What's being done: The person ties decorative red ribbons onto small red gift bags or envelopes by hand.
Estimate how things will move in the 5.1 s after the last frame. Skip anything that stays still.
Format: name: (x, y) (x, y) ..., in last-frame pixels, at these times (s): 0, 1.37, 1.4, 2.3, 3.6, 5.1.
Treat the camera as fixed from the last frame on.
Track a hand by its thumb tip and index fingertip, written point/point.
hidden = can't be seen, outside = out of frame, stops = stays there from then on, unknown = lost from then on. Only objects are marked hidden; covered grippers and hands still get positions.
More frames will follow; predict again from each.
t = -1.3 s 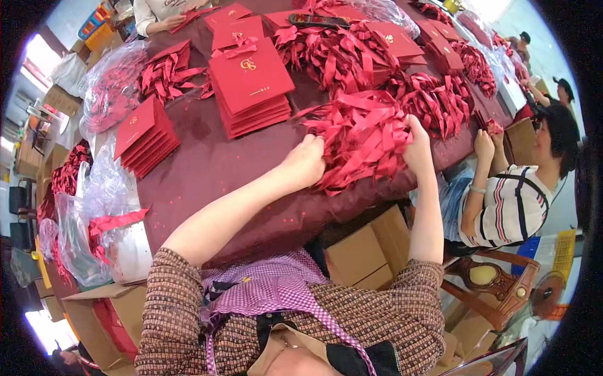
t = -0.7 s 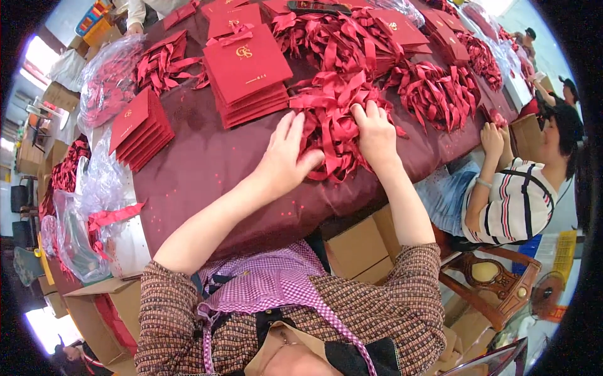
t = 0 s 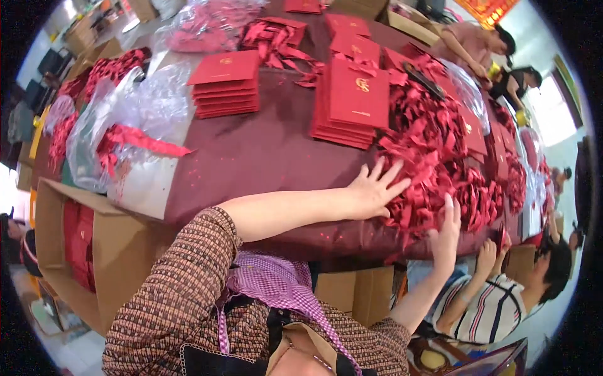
bunch of red ribbons: (416, 186) (401, 181) stops
crumpled clear plastic bag: (127, 118) (115, 127) (115, 124) (105, 126) (110, 131) (110, 131)
red satin ribbon: (137, 139) (137, 139) (137, 139) (132, 158) (116, 160) (116, 160)
stack of red gift bags: (226, 89) (226, 89) (226, 89) (233, 86) (221, 109) (177, 152)
red gift bag with gold logo: (224, 67) (224, 67) (224, 67) (230, 67) (222, 90) (177, 132)
left hand: (384, 216)/(408, 180) (160, 137)/(164, 122) (156, 136)/(160, 125) (142, 110)/(146, 96) (202, 95)/(204, 106) (154, 142)/(152, 133)
right hand: (435, 226)/(450, 195) (286, 117)/(284, 106) (284, 111)/(282, 99) (243, 69)/(256, 71) (230, 96)/(234, 97) (177, 161)/(198, 129)

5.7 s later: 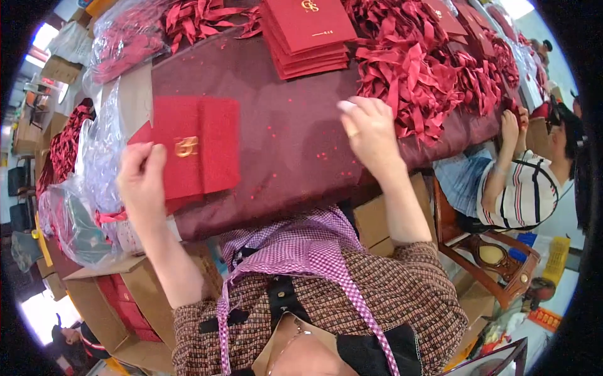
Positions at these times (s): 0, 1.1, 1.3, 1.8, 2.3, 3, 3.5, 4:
red gift bag with gold logo: (195, 146) (287, 154) (289, 154) (288, 157) (297, 150) (298, 157) (301, 161) (301, 166)
red satin ribbon: hidden (351, 110) (352, 111) (346, 114) (343, 110) (348, 114) (306, 141) (310, 143)
left hand: (159, 147)/(154, 149) (259, 137)/(260, 126) (259, 140)/(260, 127) (262, 142)/(261, 129) (264, 142)/(265, 125) (259, 139)/(259, 135) (264, 139)/(265, 135) (269, 143)/(270, 131)
right hand: (343, 118)/(342, 109) (280, 127)/(281, 121) (280, 129)/(283, 124) (273, 133)/(278, 128) (278, 129)/(285, 127) (265, 128)/(258, 121) (275, 122)/(274, 118) (280, 122)/(278, 119)

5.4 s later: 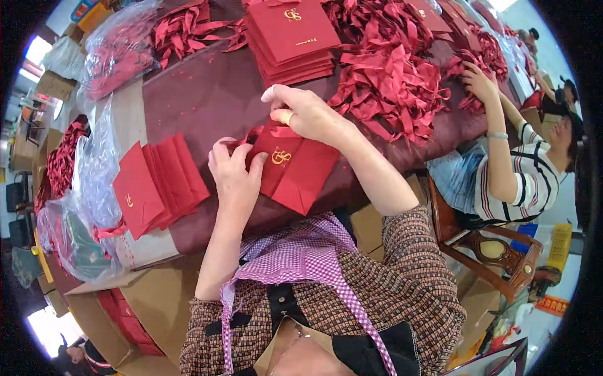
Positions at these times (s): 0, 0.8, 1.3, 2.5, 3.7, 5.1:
red gift bag with gold logo: (294, 164) (284, 148) (281, 149) (285, 148) (306, 193) (271, 156)
red satin ribbon: (281, 132) (283, 109) (272, 113) (274, 122) (258, 150) (198, 161)
left hand: (262, 156)/(248, 146) (245, 147)/(240, 151) (244, 159)/(244, 145) (256, 174)/(256, 155) (268, 184)/(269, 180) (239, 156)/(238, 140)
right hand: (278, 112)/(272, 99) (348, 103)/(341, 93) (314, 144)/(308, 135) (278, 172)/(283, 170) (287, 174)/(279, 162) (325, 104)/(324, 99)

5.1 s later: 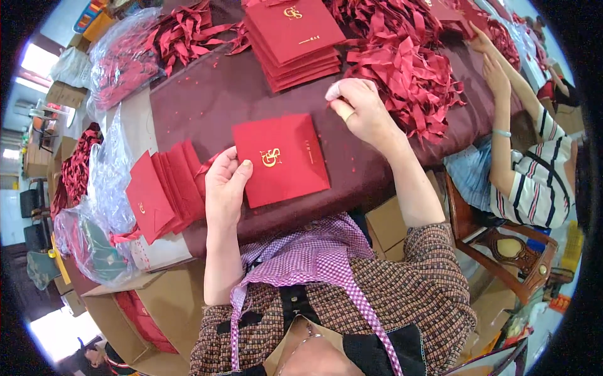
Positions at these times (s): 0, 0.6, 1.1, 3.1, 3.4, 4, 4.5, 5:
red gift bag with gold logo: (281, 159) (288, 149) (286, 150) (288, 187) (304, 181) (300, 173) (304, 190) (306, 187)
red satin ribbon: (207, 166) (216, 156) (215, 158) (232, 155) (240, 147) (243, 142) (247, 152) (258, 143)
red satin ribbon: hidden (356, 118) (347, 119) (341, 132) (362, 128) (359, 121) (361, 129) (366, 130)
left hand: (248, 160)/(247, 144) (254, 153)/(253, 133) (256, 158)/(254, 133) (259, 177)/(259, 151) (262, 172)/(262, 143) (261, 171)/(261, 137) (272, 181)/(270, 149) (274, 171)/(279, 159)
right hand: (335, 103)/(333, 98) (290, 138)/(288, 128) (280, 142)/(281, 136) (277, 171)/(283, 164) (283, 146)/(289, 141) (290, 145)/(295, 140) (291, 157)/(292, 151) (298, 166)/(301, 162)

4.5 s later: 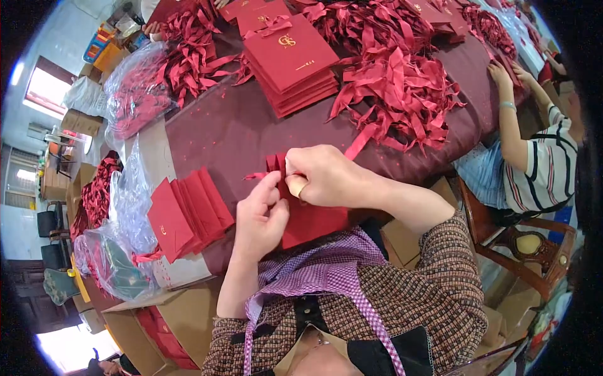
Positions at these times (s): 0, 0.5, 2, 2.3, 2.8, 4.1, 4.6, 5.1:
red gift bag with gold logo: (311, 207) (311, 204) (299, 187) (298, 188) (297, 189) (291, 175) (296, 176) (298, 175)
red satin ribbon: (255, 176) (264, 167) (262, 158) stops
red satin ribbon: (358, 145) (361, 145) (290, 155) (288, 155) (299, 145) (286, 150) stops
left hand: (281, 201)/(276, 172) (281, 192)/(284, 180) (266, 193)/(260, 195) (265, 190)/(257, 190) (262, 192)/(256, 193) (263, 196)/(264, 185) (269, 201)/(269, 185) (271, 202)/(272, 185)
right hand: (296, 178)/(297, 172) (302, 186)/(304, 181) (317, 155)/(304, 130) (323, 143)/(320, 135) (327, 131)/(320, 126) (287, 197)/(292, 191) (288, 190)/(293, 185) (286, 191)/(293, 187)

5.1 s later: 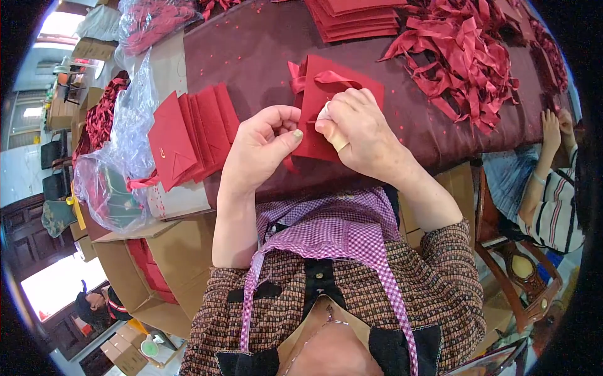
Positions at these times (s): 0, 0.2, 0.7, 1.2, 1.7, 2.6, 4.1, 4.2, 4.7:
red gift bag with gold logo: (338, 110) (341, 109) (342, 108) (340, 104) (339, 102) (344, 105) (352, 155) (339, 142) (307, 38)
red satin ribbon: (296, 77) (300, 77) (299, 74) (296, 74) (296, 73) (302, 83) (291, 104) (271, 102) (239, 52)
red satin ribbon: (334, 79) (337, 78) (339, 75) (335, 75) (334, 74) (342, 75) (340, 93) (314, 95) (293, 62)
left hand: (300, 135)/(304, 114) (304, 134)/(308, 115) (301, 126)/(303, 108) (300, 126)/(302, 109) (303, 126)/(305, 108) (317, 137)/(323, 121) (301, 114)/(308, 96) (284, 107)/(293, 95) (238, 124)/(236, 103)
right hand: (321, 125)/(330, 122) (321, 125)/(328, 121) (335, 121)/(344, 116) (326, 130)/(339, 125) (325, 123)/(336, 121) (335, 133)/(348, 131) (344, 120)/(336, 91) (359, 150)/(337, 89) (372, 63)/(336, 36)

